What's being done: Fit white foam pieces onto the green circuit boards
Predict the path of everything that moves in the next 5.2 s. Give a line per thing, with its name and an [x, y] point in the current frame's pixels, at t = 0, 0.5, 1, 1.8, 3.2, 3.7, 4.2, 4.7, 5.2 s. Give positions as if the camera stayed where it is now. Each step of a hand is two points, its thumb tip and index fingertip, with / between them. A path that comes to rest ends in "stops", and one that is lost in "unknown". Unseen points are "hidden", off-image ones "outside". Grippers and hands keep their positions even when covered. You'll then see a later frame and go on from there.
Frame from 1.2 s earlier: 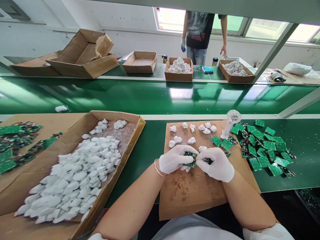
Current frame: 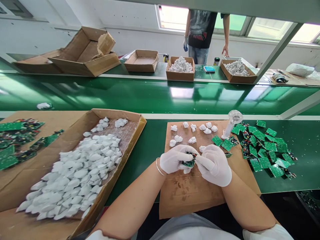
green circuit board: [189, 161] [189, 162] [185, 160] [169, 135] [157, 135] [166, 156] [170, 154] [192, 149] [193, 150]
green circuit board: hidden hidden [213, 170] [208, 152] hidden hidden hidden hidden hidden
white foam piece: hidden hidden [188, 168] [188, 168] [188, 168] [188, 168] [186, 160] [208, 154] [209, 153]
left hand: [193, 159]/[198, 159] [193, 160]/[198, 160] [184, 160]/[194, 158] [177, 140]/[174, 134] [150, 136]/[168, 140] [155, 158]/[173, 152] [163, 158]/[178, 149] [194, 153]/[192, 141] [194, 155]/[193, 143]
right hand: [199, 157]/[194, 160] [198, 160]/[193, 160] [204, 160]/[201, 161] [209, 141]/[206, 137] [210, 143]/[208, 132] [196, 170]/[192, 157] [193, 165]/[190, 165] [203, 155]/[207, 147] [203, 154]/[206, 149]

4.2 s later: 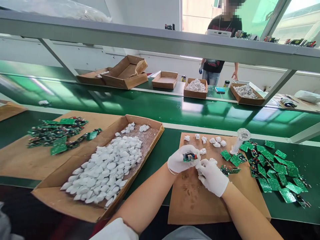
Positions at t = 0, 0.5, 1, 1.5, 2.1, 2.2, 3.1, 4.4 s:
green circuit board: [190, 157] [205, 157] [205, 158] [199, 153] [202, 153] [201, 153] [201, 162] [207, 172]
white foam piece: [199, 167] [221, 160] [222, 160] [225, 158] hidden hidden [218, 157] [218, 167]
left hand: [185, 159]/[195, 155] [207, 162]/[205, 150] [207, 163]/[206, 153] [196, 149]/[202, 150] [205, 156]/[202, 146] [208, 158]/[204, 147] [208, 169]/[203, 156] [216, 179]/[215, 162]
right hand: [202, 175]/[199, 174] [214, 164]/[217, 157] [214, 163]/[217, 159] [228, 154]/[224, 148] [223, 150]/[224, 151] [223, 149]/[226, 149] [215, 160]/[214, 155] [209, 174]/[206, 166]

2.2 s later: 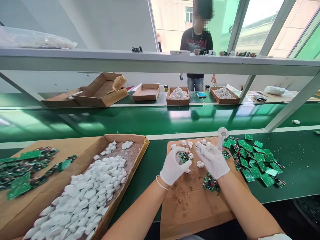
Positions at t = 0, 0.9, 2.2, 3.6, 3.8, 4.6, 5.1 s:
green circuit board: [184, 157] [186, 166] [190, 174] [193, 175] [192, 175] [190, 173] [189, 176]
white foam piece: hidden [196, 160] [195, 171] [196, 169] [196, 169] [194, 170] [193, 174]
left hand: [191, 161]/[186, 152] [193, 172]/[187, 160] [199, 179]/[195, 164] [199, 176]/[197, 160] [200, 178]/[198, 159] [196, 184]/[191, 160] [197, 189]/[197, 161]
right hand: [202, 150]/[206, 149] [198, 162]/[198, 157] [192, 176]/[190, 170] [192, 167]/[193, 171] unknown

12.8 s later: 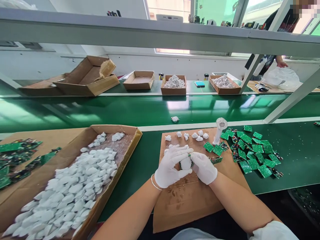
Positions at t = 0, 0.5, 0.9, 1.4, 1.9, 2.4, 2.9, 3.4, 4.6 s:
green circuit board: [189, 162] [186, 122] [192, 119] [179, 121] stops
green circuit board: hidden hidden hidden [194, 154] [190, 156] [189, 159] [185, 147] [187, 148] [185, 155]
white foam piece: [186, 163] [187, 122] [185, 121] [179, 120] stops
white foam piece: hidden [195, 156] [195, 156] hidden hidden hidden [202, 156] [199, 152] [192, 157]
left hand: [191, 168]/[191, 155] [186, 126]/[182, 124] [194, 124]/[187, 115] [194, 161]/[197, 146] [191, 160]/[189, 157] [191, 162]/[187, 159] [188, 153]/[186, 141] [190, 156]/[189, 139] [186, 162]/[186, 146]
right hand: [187, 157]/[189, 165] [205, 150]/[205, 144] [206, 148]/[205, 135] [200, 157]/[194, 142] [196, 160]/[194, 156] [196, 143]/[193, 143] [206, 139]/[198, 141] [202, 143]/[197, 142] [190, 153]/[190, 153]

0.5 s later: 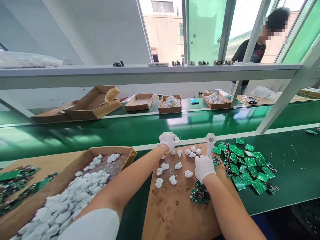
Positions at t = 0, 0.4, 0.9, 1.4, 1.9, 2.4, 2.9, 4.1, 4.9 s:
green circuit board: [175, 140] [182, 136] [74, 150] stops
green circuit board: hidden hidden [183, 171] [181, 174] [179, 177] [176, 164] [176, 165] [174, 173] [174, 173]
white foam piece: [177, 139] [153, 142] [73, 150] stops
left hand: [179, 142]/[175, 141] [186, 140]/[181, 132] [185, 178]/[187, 162] [181, 178]/[179, 174] [181, 179]/[177, 176] [177, 171]/[177, 158] [179, 173]/[180, 156] [176, 180]/[176, 163] [174, 179]/[176, 163]
right hand: [198, 166]/[198, 160] [198, 164]/[198, 150] [188, 174]/[183, 159] [188, 178]/[187, 173] [185, 160]/[183, 159] [193, 155]/[188, 158] [189, 159]/[186, 158] [179, 170]/[180, 170] [182, 167]/[181, 161]

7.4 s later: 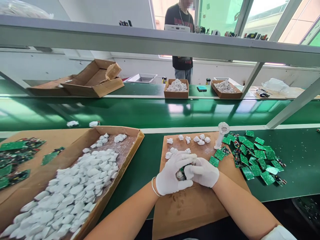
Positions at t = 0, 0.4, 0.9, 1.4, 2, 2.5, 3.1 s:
green circuit board: [183, 172] [181, 171] [184, 167] [186, 168] [189, 165] [188, 158] [193, 163]
white foam piece: [179, 175] [178, 173] [179, 171] hidden hidden [186, 163] hidden
left hand: [190, 178]/[195, 161] [193, 177]/[194, 160] [189, 172]/[191, 155] [192, 172]/[192, 157] [187, 176]/[197, 168] [237, 174]/[234, 167] [194, 174]/[192, 162]
right hand: [189, 172]/[190, 174] [185, 167]/[189, 174] [192, 157]/[193, 169] [186, 160]/[187, 165] [194, 157]/[198, 163] [192, 159]/[197, 164] [184, 171]/[187, 165]

